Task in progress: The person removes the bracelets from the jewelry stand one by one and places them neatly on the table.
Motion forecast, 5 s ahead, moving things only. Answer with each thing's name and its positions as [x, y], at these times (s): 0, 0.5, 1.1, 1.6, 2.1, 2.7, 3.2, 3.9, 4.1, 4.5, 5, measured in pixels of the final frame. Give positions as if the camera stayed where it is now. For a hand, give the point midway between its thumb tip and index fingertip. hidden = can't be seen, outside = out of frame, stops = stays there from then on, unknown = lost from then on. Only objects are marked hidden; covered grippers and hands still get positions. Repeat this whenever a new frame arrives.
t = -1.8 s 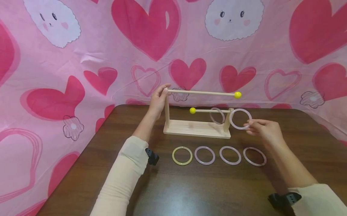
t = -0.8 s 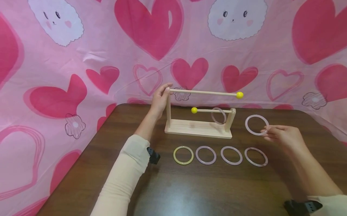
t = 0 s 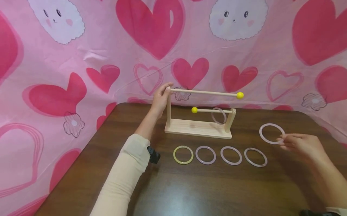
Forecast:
pale lilac bangle: [272, 134] [280, 141] [283, 151] [281, 155] [278, 159] stops
right hand: [286, 138] [293, 146] [299, 154] unknown

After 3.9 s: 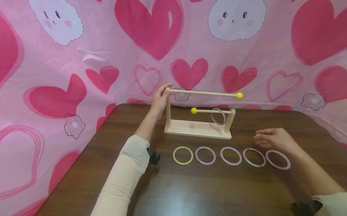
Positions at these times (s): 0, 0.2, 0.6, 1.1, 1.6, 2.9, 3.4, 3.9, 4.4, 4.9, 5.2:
translucent dusty pink bangle: [219, 116] [219, 116] [219, 116] [219, 116] [219, 116] [216, 115] [213, 114] [211, 114] [208, 113] [204, 113] [202, 113]
right hand: [259, 135] [254, 133] [246, 132] [239, 127] [230, 123] [223, 118] [220, 115] [218, 114] [215, 114] [212, 114] [210, 114]

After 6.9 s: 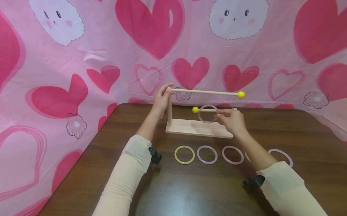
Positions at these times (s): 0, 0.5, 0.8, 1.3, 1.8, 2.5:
translucent dusty pink bangle: [208, 114] [219, 115] [223, 116] [235, 118] [245, 122] hidden
right hand: [218, 113] [229, 115] [235, 116] [247, 118] [258, 123] unknown

